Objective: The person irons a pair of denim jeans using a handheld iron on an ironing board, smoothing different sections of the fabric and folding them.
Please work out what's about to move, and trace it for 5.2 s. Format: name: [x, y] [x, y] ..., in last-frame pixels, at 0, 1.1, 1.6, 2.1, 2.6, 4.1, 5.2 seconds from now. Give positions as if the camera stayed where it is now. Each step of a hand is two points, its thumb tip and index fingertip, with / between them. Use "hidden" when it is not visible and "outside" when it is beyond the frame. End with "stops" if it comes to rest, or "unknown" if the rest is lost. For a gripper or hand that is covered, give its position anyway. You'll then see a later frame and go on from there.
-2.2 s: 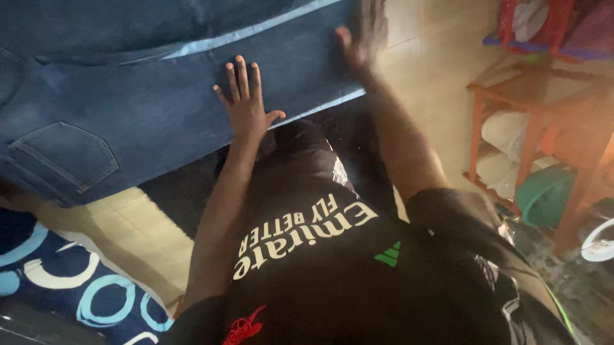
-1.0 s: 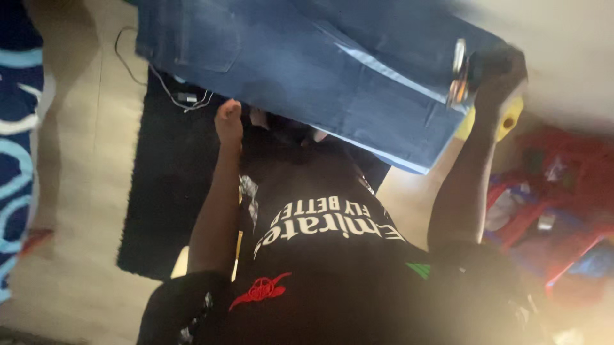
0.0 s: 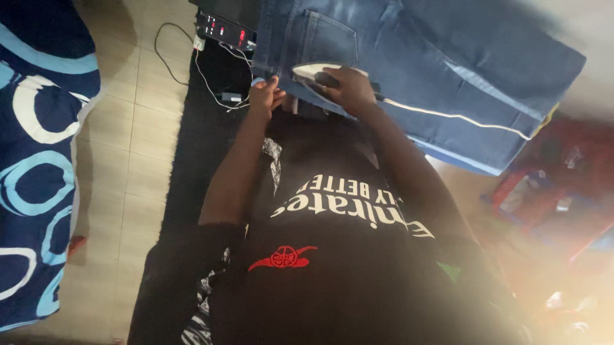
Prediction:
white and black corded iron: [331, 84] [327, 33] [329, 17] [328, 26] [319, 55] [331, 79] [341, 87]
blue denim jeans: [408, 72] [413, 68] [417, 72] [412, 71] [410, 73] [407, 85] [402, 89]
left hand: [275, 76]/[276, 84] [278, 81]/[273, 85] [281, 82]/[277, 87] [278, 84]/[274, 88] [276, 79]/[274, 84] [275, 79]/[274, 87] [287, 83]/[287, 87]
right hand: [325, 89]/[326, 68] [313, 50]/[314, 23] [315, 38]/[313, 11] [318, 42]/[318, 16] [307, 63]/[310, 41] [328, 93]/[322, 75] [340, 103]/[334, 82]

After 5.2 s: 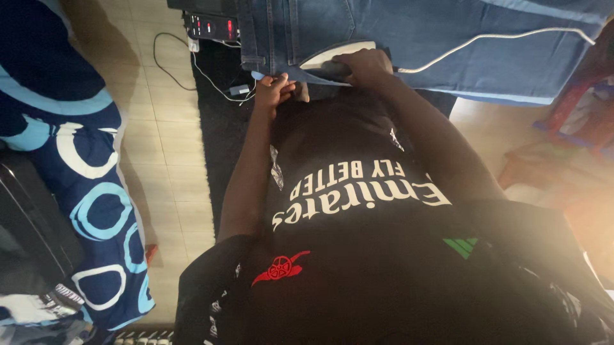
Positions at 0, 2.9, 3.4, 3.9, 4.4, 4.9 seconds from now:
white and black corded iron: [342, 63] hidden outside [335, 0] [346, 2] outside
blue denim jeans: [413, 44] [405, 47] [411, 45] [411, 48] [404, 44] [399, 47]
left hand: [285, 75]/[286, 78] [290, 81]/[274, 92] [288, 77]/[278, 90] [287, 80]/[278, 88] [281, 84]/[277, 97] [281, 84]/[274, 96]

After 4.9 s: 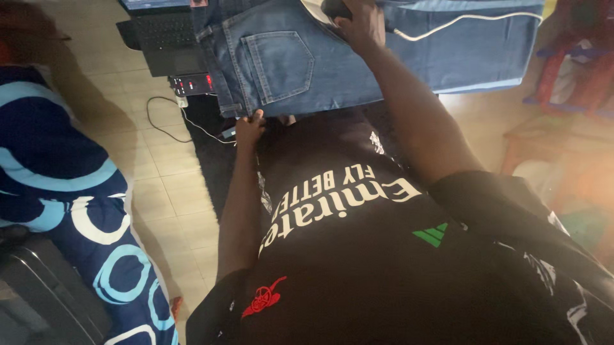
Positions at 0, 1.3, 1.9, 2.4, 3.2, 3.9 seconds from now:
white and black corded iron: [334, 12] [351, 26] [336, 37] [345, 41] [349, 40] [336, 38]
left hand: [263, 110]/[260, 122] [282, 97]/[272, 64] stops
right hand: [337, 22]/outside [352, 25]/[364, 5] [333, 28]/[350, 15] [340, 27]/[352, 12] [348, 24]/[361, 10] [330, 32]/[339, 17]

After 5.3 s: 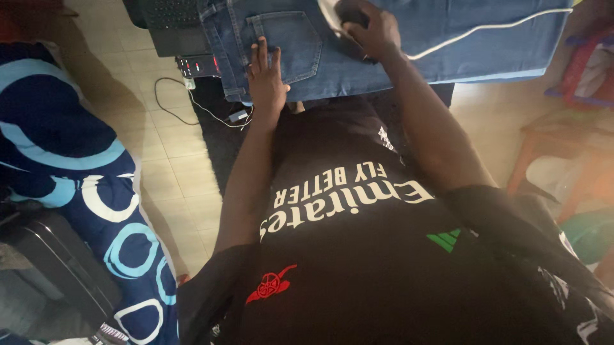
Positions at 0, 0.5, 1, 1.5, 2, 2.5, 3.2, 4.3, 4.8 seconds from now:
white and black corded iron: [347, 24] [342, 24] [355, 48] [364, 64] [370, 68] [373, 55] [382, 61] [349, 65] [361, 61]
left hand: [290, 89]/[277, 49] [290, 84]/[277, 46] [289, 83]/[277, 44] [292, 81]/[278, 41] [296, 75]/[282, 36] [296, 88]/[285, 57] [291, 75]/[283, 72] [306, 76]/[306, 73] [289, 75]/[290, 69]
right hand: [348, 24]/[358, 4] [335, 16]/[349, 0] [352, 55]/[358, 36] [366, 67]/[360, 57] [374, 75]/[364, 64] [373, 61]/[369, 49] [382, 67]/[379, 51] [349, 76]/[348, 54] [360, 73]/[356, 51]

